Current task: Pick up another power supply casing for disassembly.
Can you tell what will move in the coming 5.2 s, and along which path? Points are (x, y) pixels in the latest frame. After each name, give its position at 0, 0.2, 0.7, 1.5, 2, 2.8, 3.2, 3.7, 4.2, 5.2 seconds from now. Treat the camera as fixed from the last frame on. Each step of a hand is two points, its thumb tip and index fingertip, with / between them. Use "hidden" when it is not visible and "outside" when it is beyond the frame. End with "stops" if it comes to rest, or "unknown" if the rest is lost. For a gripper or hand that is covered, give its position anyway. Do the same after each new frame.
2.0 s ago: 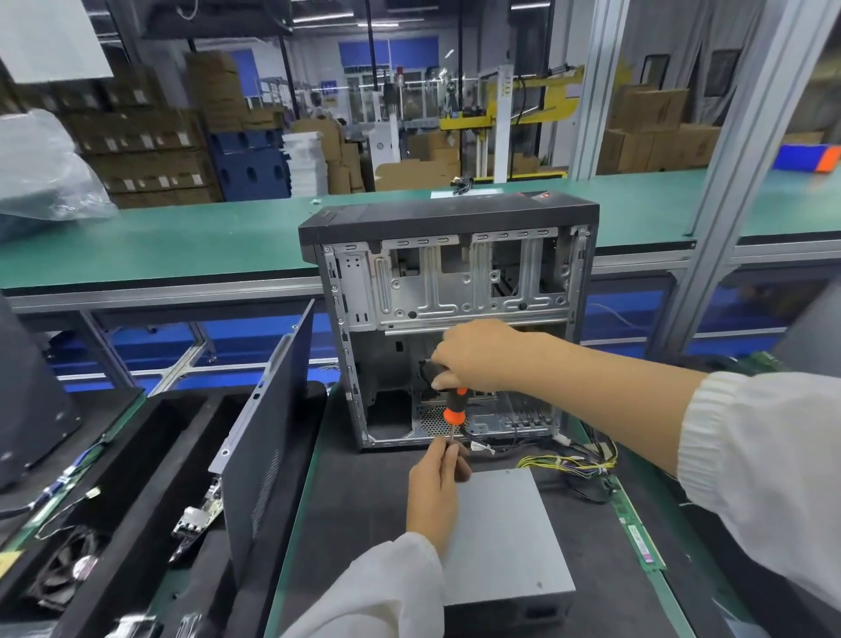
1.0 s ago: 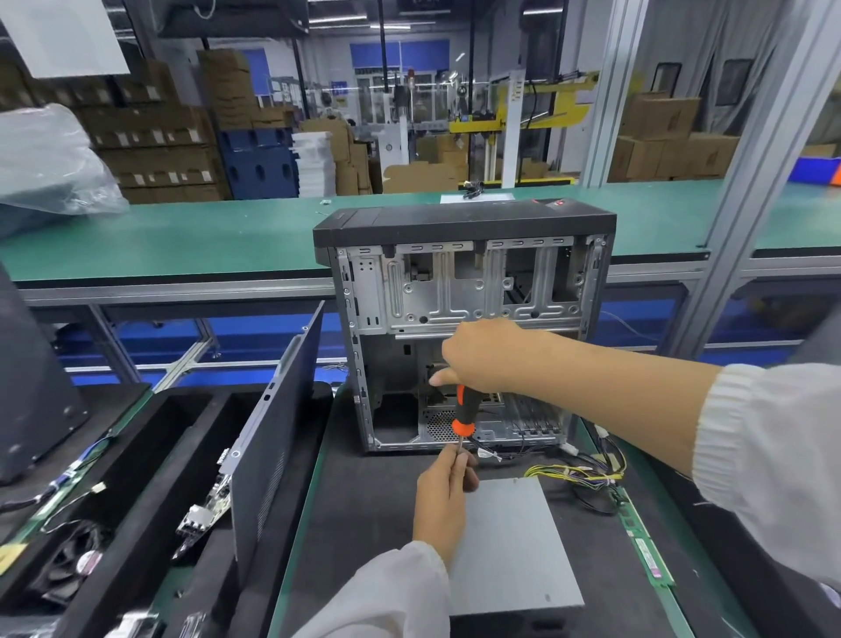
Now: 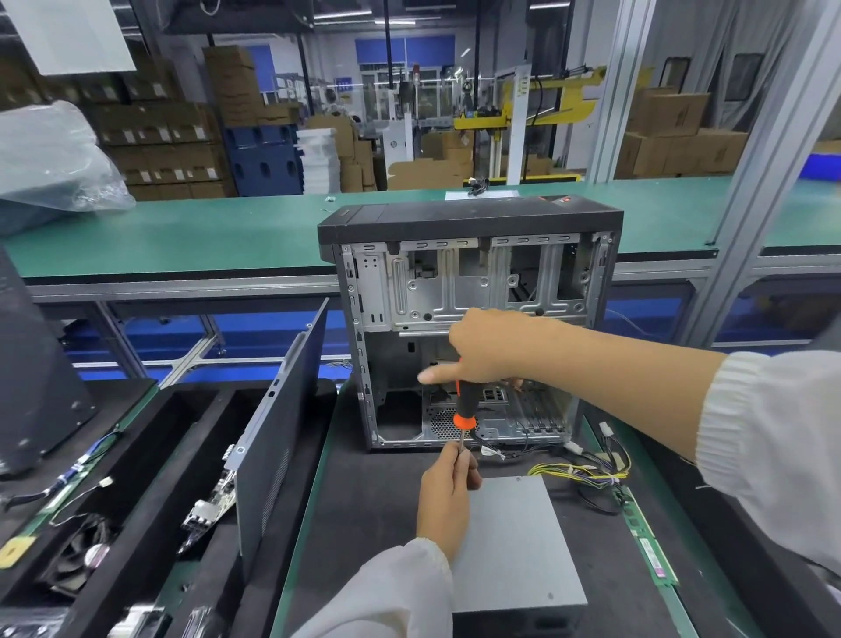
orange and black screwdriver: (465, 417) (460, 417) (467, 422) (469, 416) (460, 419) (472, 421) (459, 415) (490, 375) (550, 409) (529, 421)
left hand: (460, 455)/(473, 473) (460, 454)/(472, 472) (462, 454)/(475, 472) (465, 459)/(477, 469) (452, 461)/(466, 454) (467, 470)/(462, 458) (458, 478)/(461, 474) (461, 451)/(458, 452) (500, 462)/(508, 467) (505, 479)/(523, 470)
right hand: (423, 376)/(483, 365) (430, 374)/(471, 366) (422, 371)/(482, 369) (466, 400)/(449, 375) (460, 404)/(448, 388) (454, 386)/(484, 378) (447, 393)/(445, 370) (483, 334)/(497, 332) (544, 372)/(562, 372) (500, 389)/(543, 368)

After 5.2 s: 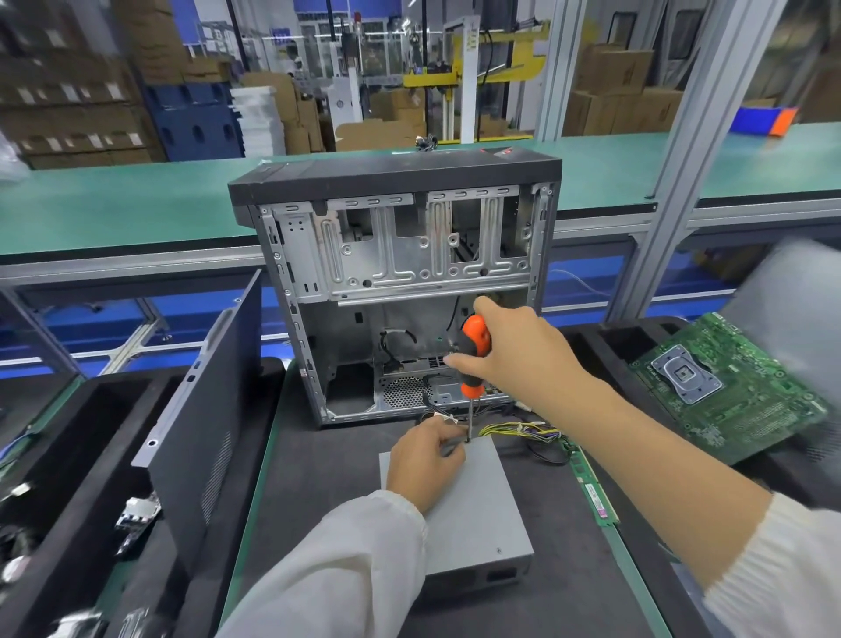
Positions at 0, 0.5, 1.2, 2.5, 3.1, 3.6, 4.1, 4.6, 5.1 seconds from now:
left hand: (456, 444)/(473, 433) (473, 423)/(481, 420) (474, 421)/(485, 427) (472, 412)/(487, 416) (479, 398)/(489, 400) (488, 386)/(492, 392) stops
right hand: (441, 354)/(484, 329) (457, 344)/(495, 335) (468, 340)/(458, 336) (435, 326)/(489, 331) (462, 326)/(496, 330) (453, 332)/(493, 338) (461, 331)/(479, 325) (483, 349)/(469, 333) (485, 350)/(464, 334)

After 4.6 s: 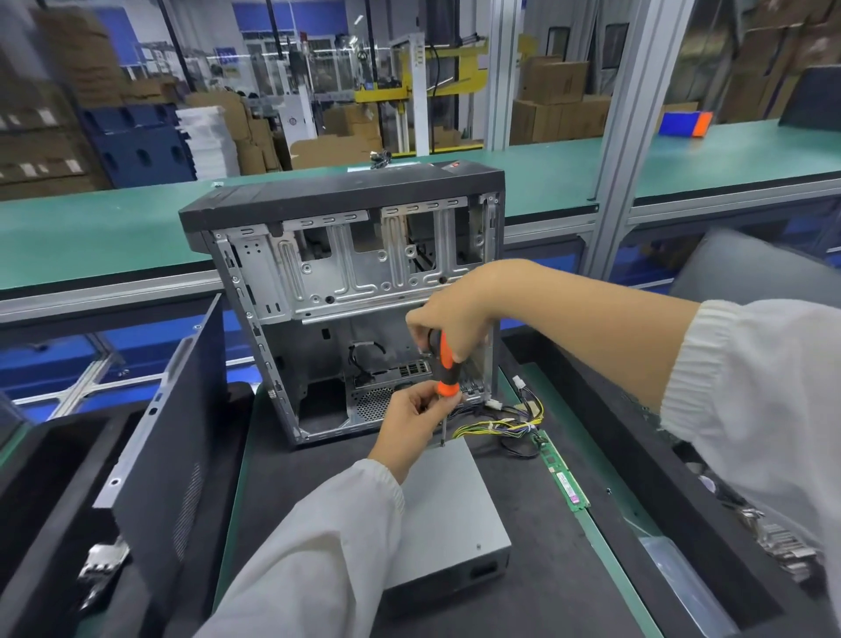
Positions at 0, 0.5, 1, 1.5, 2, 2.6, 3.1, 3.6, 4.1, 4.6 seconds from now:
orange and black screwdriver: (447, 384) (452, 382) (448, 383) (447, 373) (381, 384) (375, 521) (366, 529) (349, 537) (353, 536) (363, 526)
left hand: (459, 390)/(463, 395) (457, 389)/(462, 394) (455, 419)/(452, 409) (441, 433)/(442, 435) (343, 478)/(344, 478) (375, 556)/(354, 599) (373, 564)/(358, 595) (385, 569)/(394, 574) (388, 563)/(396, 568) (392, 536)/(395, 556)
right hand: (446, 354)/(432, 339) (448, 354)/(428, 341) (436, 360)/(447, 345) (435, 344)/(444, 330) (362, 331)/(393, 337) (351, 460)/(395, 454) (340, 474)/(384, 458) (357, 495)/(331, 482) (346, 489)/(327, 481) (360, 500)/(338, 471)

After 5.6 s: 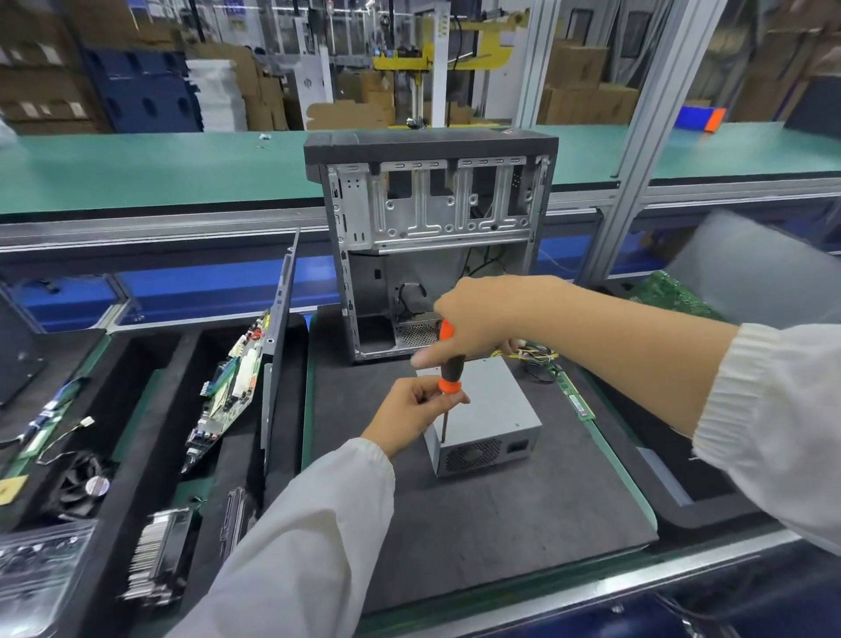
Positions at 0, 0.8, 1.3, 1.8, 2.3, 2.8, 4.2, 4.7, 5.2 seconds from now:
orange and black screwdriver: (449, 381) (458, 380) (459, 381) (462, 383) (472, 376) (539, 366) stops
left hand: (461, 391)/(467, 400) (468, 393)/(474, 401) (469, 392)/(475, 400) (465, 414)/(465, 405) (446, 435)/(440, 437) (462, 404)/(475, 400) (522, 416)/(527, 413) (519, 418)/(525, 415) (517, 411)/(526, 409)
right hand: (414, 358)/(463, 333) (424, 362)/(462, 335) (428, 354)/(483, 338) (446, 358)/(464, 348) (461, 349)/(482, 346) (533, 337)/(550, 337) (538, 339)/(553, 335) (530, 336)/(562, 328) (513, 317)/(551, 321)

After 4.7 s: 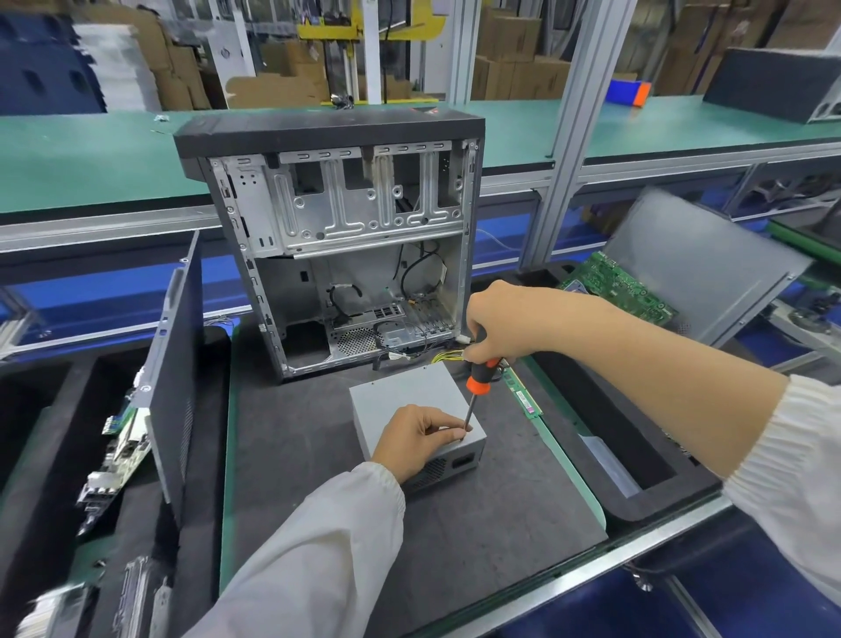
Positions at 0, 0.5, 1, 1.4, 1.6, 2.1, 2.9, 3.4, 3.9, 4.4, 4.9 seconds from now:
orange and black screwdriver: (480, 381) (477, 383) (485, 382) (467, 360) (464, 365) (470, 372) (489, 377) (480, 375) (485, 375) (483, 377) (475, 372)
left hand: (461, 431)/(468, 427) (458, 425)/(468, 421) (467, 422)/(472, 417) (461, 415)/(467, 415) (461, 416)/(468, 415) (464, 415)/(476, 421) (477, 398)/(486, 405) (474, 391)/(474, 404) (477, 382)/(484, 387) (481, 384)/(461, 400) (474, 382)/(474, 392)
right hand: (463, 349)/(496, 339) (443, 330)/(484, 334) (472, 362)/(471, 358) (425, 347)/(484, 325) (413, 310)/(475, 291) (444, 350)/(456, 326) (480, 376)/(448, 347) (478, 373)/(450, 340) (475, 376)/(440, 332) (474, 376)/(451, 333) (480, 359)/(448, 335)

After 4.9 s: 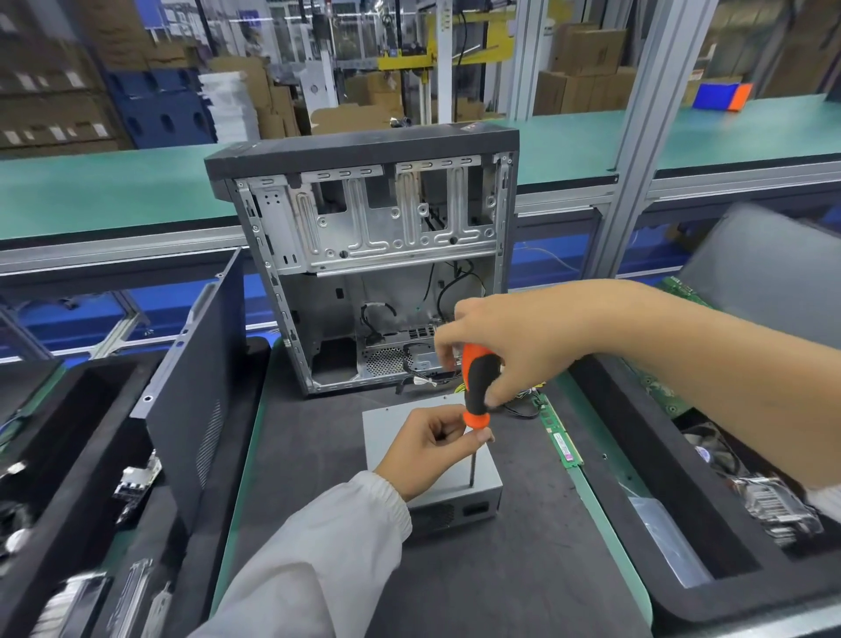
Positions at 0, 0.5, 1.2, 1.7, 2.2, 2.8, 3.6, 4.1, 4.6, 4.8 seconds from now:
orange and black screwdriver: (477, 413) (479, 419) (479, 420) (496, 411) (508, 380) (506, 357) (465, 377) (425, 418) stops
left hand: (486, 422)/(486, 433) (485, 429)/(473, 440) (486, 441)/(483, 439) (477, 483)/(475, 481) (451, 454)/(441, 456) (492, 478)/(466, 471) (365, 444)/(358, 434) (259, 517)/(303, 515) (246, 541)/(306, 527) (320, 553)/(326, 532)
right hand: (482, 400)/(450, 367) (461, 409)/(447, 376) (453, 393)/(472, 371) (501, 379)/(478, 374) (519, 350)/(523, 348) (526, 326)/(538, 336) (484, 381)/(473, 384) (415, 439)/(421, 448) stops

